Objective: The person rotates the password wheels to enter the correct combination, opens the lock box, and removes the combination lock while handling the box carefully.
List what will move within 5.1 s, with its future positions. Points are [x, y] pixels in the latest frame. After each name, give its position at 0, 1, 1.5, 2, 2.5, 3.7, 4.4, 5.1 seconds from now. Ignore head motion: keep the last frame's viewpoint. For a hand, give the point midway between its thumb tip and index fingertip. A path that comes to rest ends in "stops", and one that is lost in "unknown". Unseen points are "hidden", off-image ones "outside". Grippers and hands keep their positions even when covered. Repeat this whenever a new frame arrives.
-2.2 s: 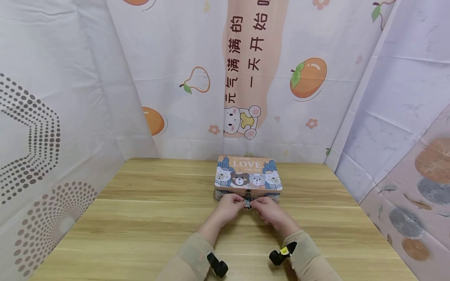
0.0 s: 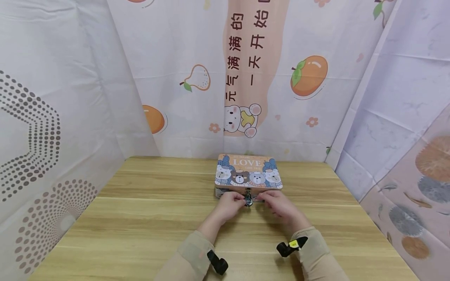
right hand: [258, 199] [252, 203] [250, 205] [250, 206] [250, 206] [250, 207] [250, 206] [253, 202]

